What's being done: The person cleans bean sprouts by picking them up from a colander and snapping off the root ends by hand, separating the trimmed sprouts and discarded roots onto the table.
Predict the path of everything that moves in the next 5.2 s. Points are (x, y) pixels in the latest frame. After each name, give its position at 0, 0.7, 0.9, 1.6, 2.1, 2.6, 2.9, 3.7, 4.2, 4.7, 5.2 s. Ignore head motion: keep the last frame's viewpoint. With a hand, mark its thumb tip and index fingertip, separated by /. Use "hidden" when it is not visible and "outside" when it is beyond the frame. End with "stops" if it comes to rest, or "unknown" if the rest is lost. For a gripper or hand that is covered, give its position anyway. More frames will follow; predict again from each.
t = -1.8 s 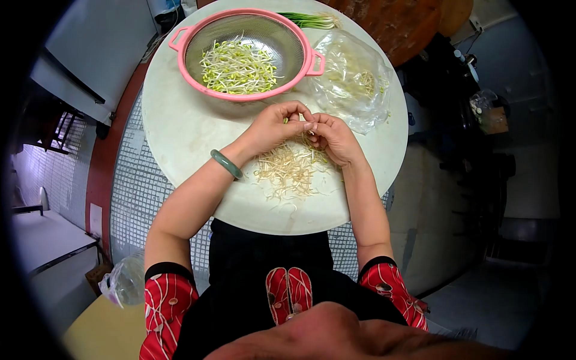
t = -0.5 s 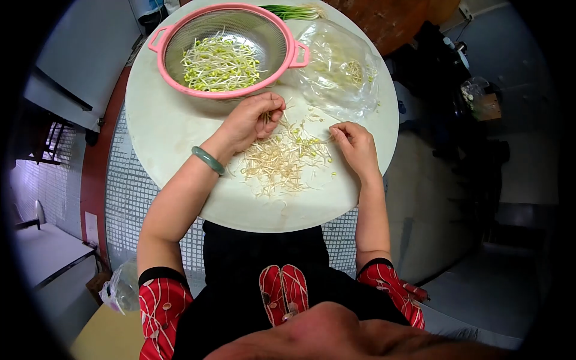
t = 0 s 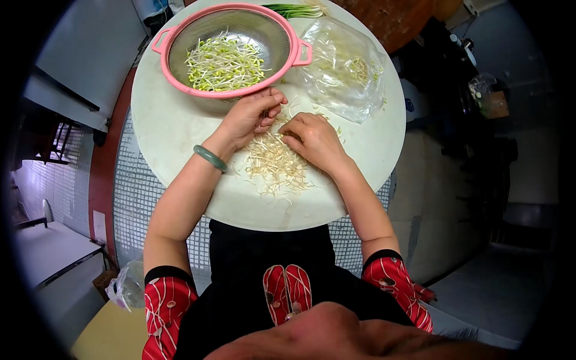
small bunch of bean sprouts: (267, 113) hidden hidden hidden hidden hidden hidden (275, 122) (273, 125) hidden hidden
bean sprout: hidden (284, 135) (288, 123) (297, 121) (295, 122) (295, 120) (292, 116) hidden hidden hidden hidden
bean sprout: hidden hidden hidden hidden hidden hidden hidden (332, 137) (308, 127) (298, 123) (290, 113)
left hand: (280, 96)/(281, 103) (284, 102)/(287, 106) (287, 109)/(289, 109) (294, 114)/(293, 116) (293, 112)/(292, 115) (293, 112)/(292, 115) (292, 109)/(291, 112) (286, 106)/(291, 107) (289, 108)/(293, 113) (297, 114)/(298, 117) (288, 108)/(289, 110)
right hand: (287, 139)/(287, 133) (288, 139)/(290, 135) (293, 132)/(293, 128) (301, 119)/(297, 118) (296, 123)/(295, 119) (300, 123)/(297, 119) (303, 121)/(300, 121) (340, 127)/(342, 125) (310, 121)/(313, 115) (303, 110)/(303, 111) (300, 119)/(302, 117)

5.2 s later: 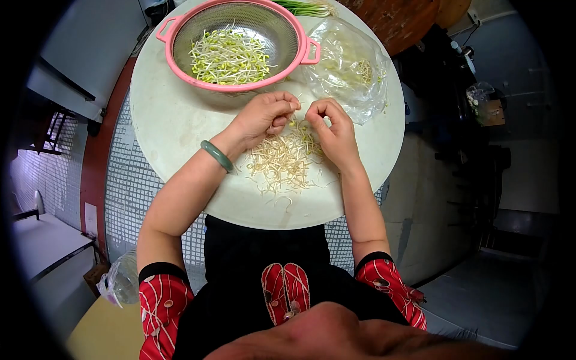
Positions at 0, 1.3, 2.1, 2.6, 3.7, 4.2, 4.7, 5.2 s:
small bunch of bean sprouts: hidden (282, 117) (284, 105) (243, 60) hidden hidden hidden hidden
bean sprout: hidden hidden hidden (327, 142) (327, 119) (303, 105) hidden hidden
left hand: (295, 106)/(296, 108) (288, 96)/(289, 100) (291, 83)/(293, 88) (249, 52)/(250, 48) (325, 125)/(320, 124) (306, 98)/(313, 96) (316, 114)/(316, 113) (325, 123)/(326, 125)
right hand: (306, 118)/(309, 116) (298, 118)/(305, 112) (332, 116)/(338, 114) (335, 142)/(338, 138) (335, 118)/(336, 114) (341, 134)/(347, 135) (343, 150)/(345, 152) (323, 137)/(323, 138)

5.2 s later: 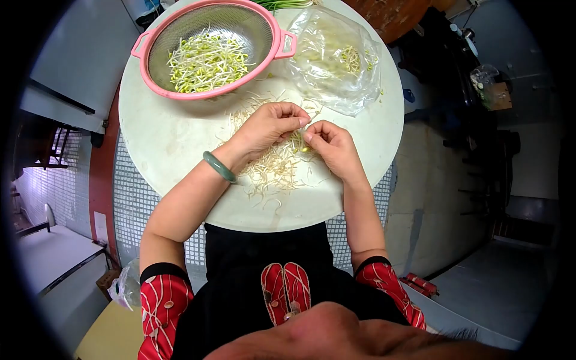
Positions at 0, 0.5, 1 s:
bean sprout: (303, 131) (296, 112) (301, 125)
left hand: (306, 119)/(307, 121) (297, 110)/(291, 115) (304, 125)/(300, 125)
right hand: (307, 134)/(307, 135) (319, 117)/(318, 115) (323, 118)/(322, 111)

